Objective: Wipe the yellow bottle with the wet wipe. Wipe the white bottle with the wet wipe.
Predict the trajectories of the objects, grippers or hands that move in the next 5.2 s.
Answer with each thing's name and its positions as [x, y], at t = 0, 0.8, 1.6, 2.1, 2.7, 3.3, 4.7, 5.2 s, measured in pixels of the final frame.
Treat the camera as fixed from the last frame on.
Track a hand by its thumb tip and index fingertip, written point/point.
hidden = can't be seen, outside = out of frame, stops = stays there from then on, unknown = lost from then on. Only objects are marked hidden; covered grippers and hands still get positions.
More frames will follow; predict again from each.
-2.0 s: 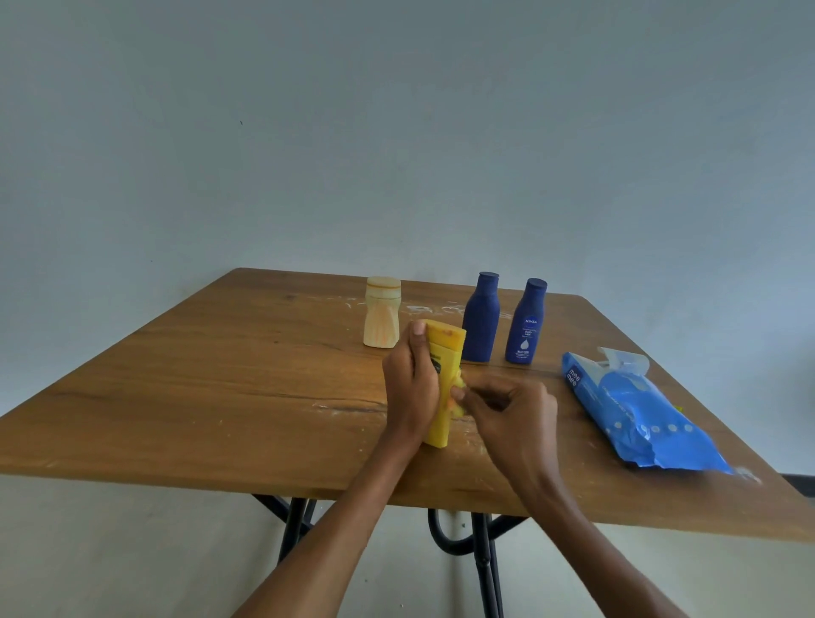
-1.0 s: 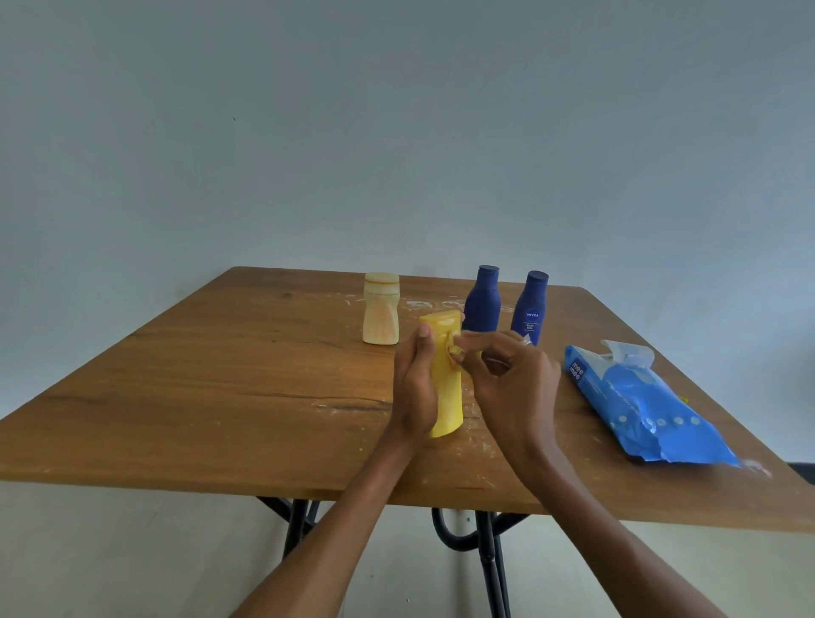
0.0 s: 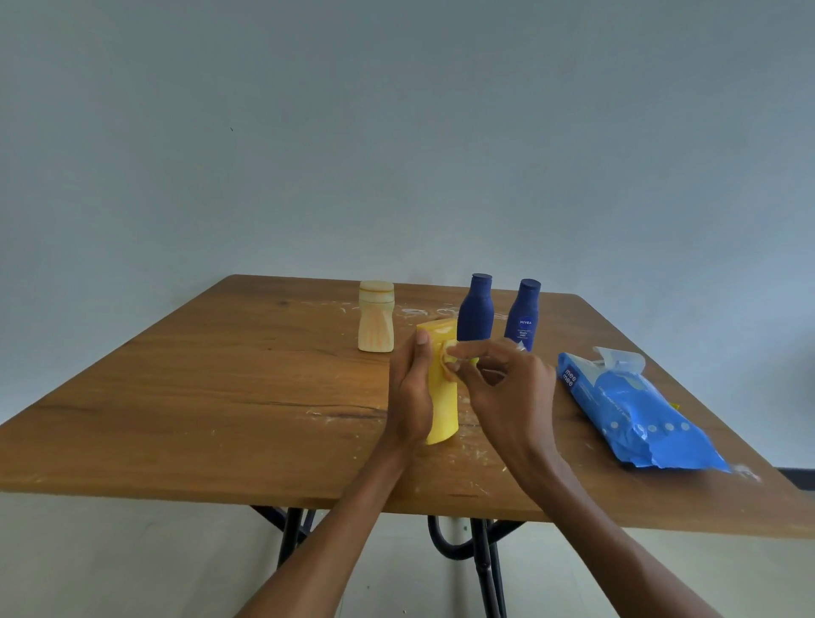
yellow lotion bottle: [441, 381] [447, 335] [440, 302] [439, 316] [441, 320] [433, 312] stops
cream-white bottle: [376, 317] [376, 317] [376, 317] [376, 317] [376, 317] [376, 317] [428, 353] [451, 371]
small folded wet wipe: [452, 357] [465, 411] [456, 359] [459, 359] [460, 362] [460, 357] [459, 340] [462, 340]
left hand: [429, 329]/[451, 348] [445, 290]/[438, 275] [457, 272]/[427, 256] [454, 284]/[427, 272] [457, 286]/[424, 274] [385, 253]/[380, 244] [420, 354]/[410, 346] [447, 373]/[444, 363]
right hand: [455, 361]/[454, 349] [469, 418]/[464, 406] [463, 365]/[457, 351] [465, 368]/[459, 353] [468, 367]/[462, 353] [465, 382]/[460, 349] [468, 356]/[468, 335] [469, 354]/[471, 332]

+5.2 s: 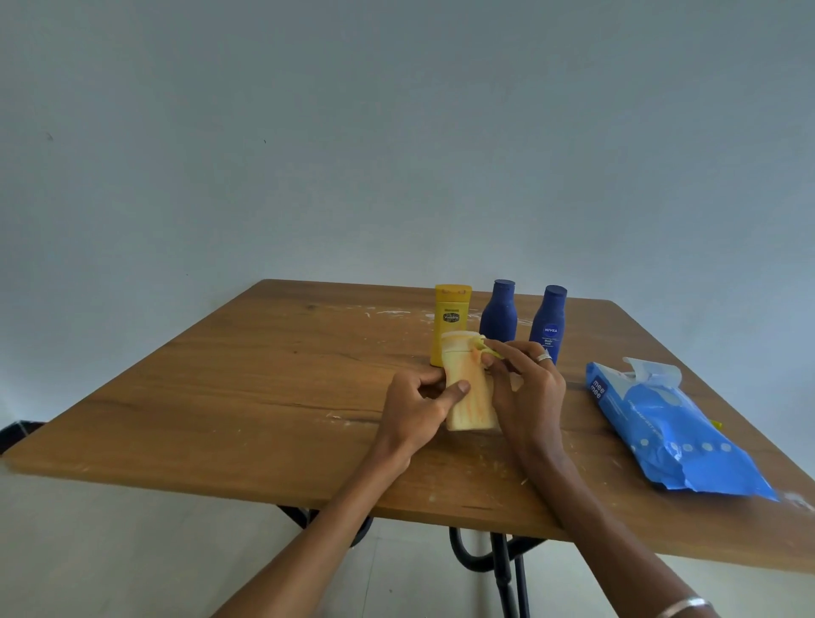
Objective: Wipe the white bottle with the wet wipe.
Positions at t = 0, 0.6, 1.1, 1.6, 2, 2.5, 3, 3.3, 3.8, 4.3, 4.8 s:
cream-white bottle: [467, 380] [461, 386] [448, 383] [455, 382] [433, 376] [425, 374] [422, 374] [421, 375] [415, 376] [419, 379] [416, 373]
small folded wet wipe: [481, 348] [478, 348] [445, 355] [485, 345] [462, 364] [458, 375] [458, 383] [458, 379] [465, 396] [460, 355] [429, 397]
left hand: [465, 381]/[462, 371] [469, 386]/[464, 376] [465, 387]/[464, 377] [462, 382]/[459, 372] [440, 371]/[439, 361] [434, 367]/[431, 358] [436, 369]/[433, 360] [440, 369]/[437, 361] [437, 369]/[436, 360] [442, 365]/[449, 358] [414, 358]/[441, 353]
right hand: [488, 362]/[491, 340] [486, 364]/[489, 340] [461, 374]/[451, 350] [495, 360]/[495, 337] [479, 369]/[465, 354] [470, 378]/[461, 365] [457, 381]/[453, 379] [460, 376]/[458, 370] [448, 391]/[451, 381] [465, 374]/[462, 344] [444, 400]/[433, 382]

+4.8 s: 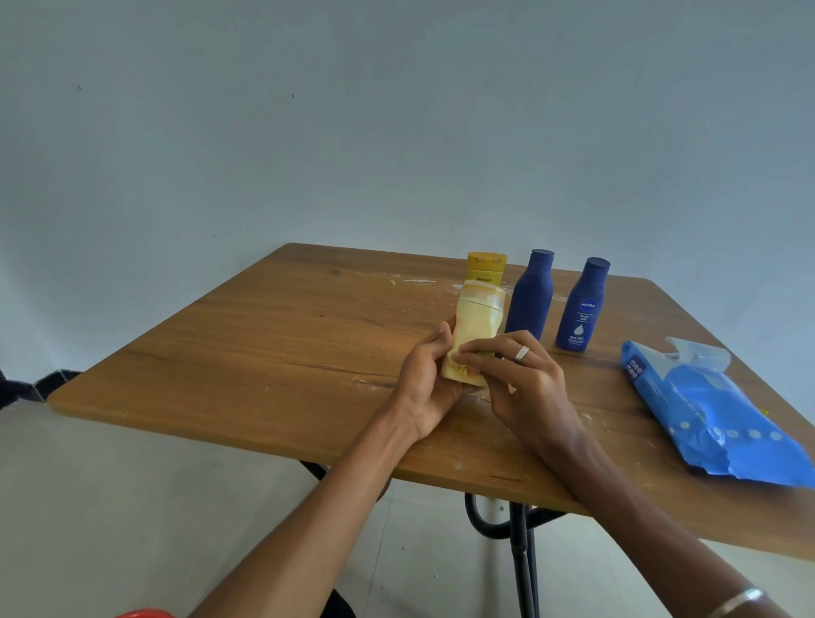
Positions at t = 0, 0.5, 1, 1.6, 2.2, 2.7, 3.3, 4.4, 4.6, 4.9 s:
cream-white bottle: [475, 331] [488, 346] [488, 343] [487, 346] [461, 331] [461, 330] [458, 324] [499, 349] [479, 332] [450, 319]
small folded wet wipe: [460, 366] [496, 320] [484, 327] [470, 335] [440, 385] [445, 382] [455, 369] [527, 307] [507, 320] [473, 358]
left hand: [446, 325]/[473, 323] [468, 333]/[491, 330] [447, 321]/[489, 330] [452, 324]/[490, 334] [435, 323]/[471, 334] [433, 323]/[464, 328] [431, 322]/[459, 323] [481, 336]/[502, 337] [461, 325]/[483, 323] [432, 317]/[455, 311]
right hand: [475, 370]/[465, 351] [484, 355]/[486, 317] [472, 374]/[470, 347] [486, 349]/[480, 326] [459, 393]/[441, 374] [463, 385]/[447, 368] [472, 372]/[462, 355] [532, 320]/[539, 298] [511, 336]/[516, 317] [484, 363]/[477, 349]

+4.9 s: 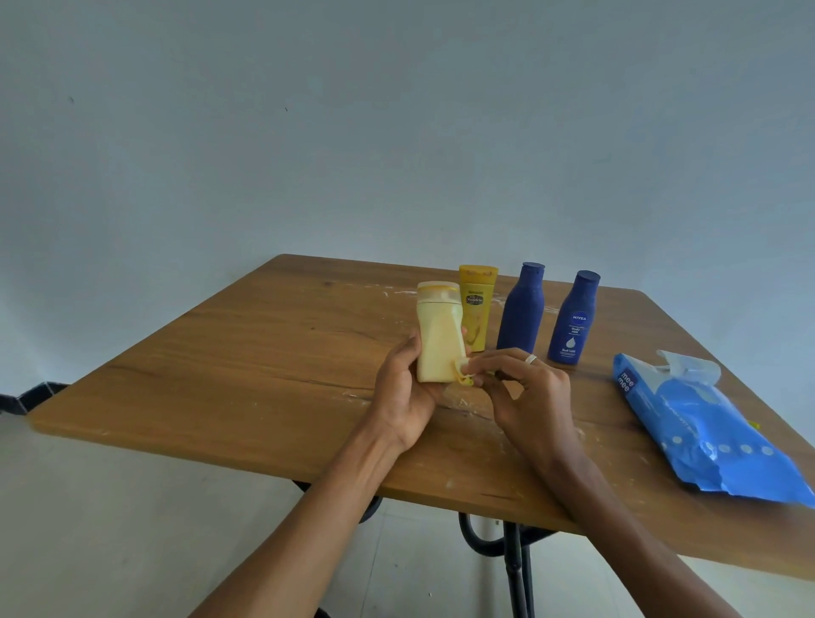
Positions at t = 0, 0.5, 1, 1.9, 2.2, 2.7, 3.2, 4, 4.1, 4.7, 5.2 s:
cream-white bottle: [441, 333] [452, 328] [446, 344] [464, 354] [466, 356] [434, 343] [441, 339] [468, 354] stops
small folded wet wipe: [463, 372] [446, 374] [444, 376] [445, 379] [457, 353] [439, 396] [468, 358] [491, 315] [495, 308] [480, 300] [475, 305]
left hand: [423, 331]/[446, 324] [443, 335]/[451, 325] [422, 320]/[472, 328] [418, 324]/[483, 345] [425, 325]/[484, 342] [416, 320]/[461, 338] [404, 318]/[467, 334] [455, 333]/[488, 347] [453, 333]/[491, 349] [431, 326]/[485, 337] [434, 329]/[483, 337]
right hand: [475, 378]/[468, 363] [465, 380]/[459, 364] [461, 385]/[454, 369] [459, 394]/[447, 380] [475, 371]/[468, 345] [445, 410]/[438, 390] [476, 373]/[478, 352] [502, 333]/[507, 315] [503, 321]/[507, 303] [495, 316]/[490, 294] [490, 324]/[483, 304]

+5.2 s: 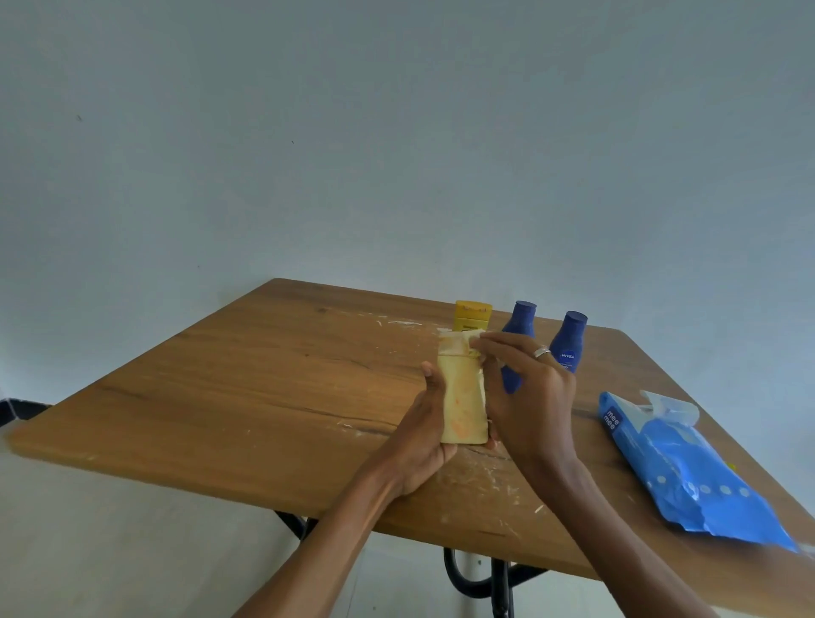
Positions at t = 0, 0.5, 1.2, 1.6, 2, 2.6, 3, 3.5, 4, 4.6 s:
small folded wet wipe: [474, 342] [484, 342] [476, 387] [452, 418] [460, 375] [475, 386] [437, 385] [457, 393] [455, 374] [462, 427]
left hand: [433, 363]/[478, 372] [434, 364]/[491, 378] [433, 366]/[474, 375] [422, 364]/[472, 380] [423, 363]/[471, 372] [422, 363]/[469, 373] [430, 368]/[472, 378] [415, 362]/[470, 377] [427, 365]/[472, 378] [414, 360]/[471, 379]
right hand: [487, 360]/[481, 341] [496, 356]/[490, 341] [487, 407]/[481, 390] [468, 434]/[453, 411] [464, 399]/[464, 376] [470, 393]/[478, 356] [453, 406]/[439, 381] [464, 421]/[456, 401] [463, 383]/[462, 365] [467, 445]/[468, 424]

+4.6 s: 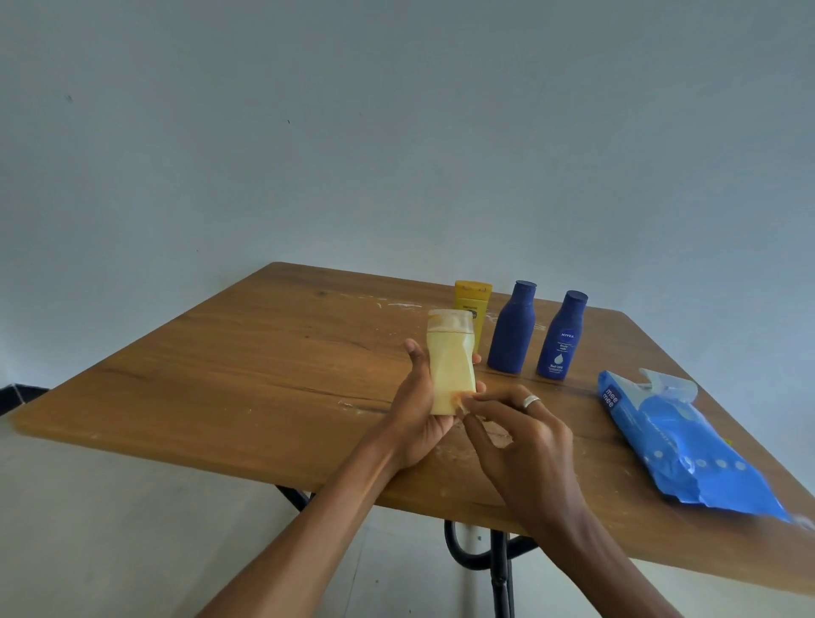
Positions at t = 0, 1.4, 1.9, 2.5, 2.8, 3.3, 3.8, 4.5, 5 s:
cream-white bottle: [452, 362] [453, 362] [459, 369] [468, 372] [471, 374] [461, 369] [457, 366] [451, 362] [441, 358]
small folded wet wipe: [461, 404] [447, 369] [444, 309] [497, 308] [487, 314] [493, 332] [479, 402] [477, 424] [488, 410]
left hand: [414, 339]/[471, 358] [417, 341]/[463, 354] [437, 345]/[477, 366] [445, 343]/[494, 374] [444, 345]/[495, 376] [430, 339]/[485, 367] [423, 343]/[474, 363] [421, 343]/[466, 361] [434, 344]/[446, 340]
right hand: [466, 421]/[467, 401] [450, 381]/[448, 361] [464, 305]/[446, 294] [512, 301]/[509, 294] [492, 303]/[482, 304] [494, 326]/[496, 319] [488, 416]/[479, 398] [476, 433]/[467, 416] [488, 423]/[487, 405]

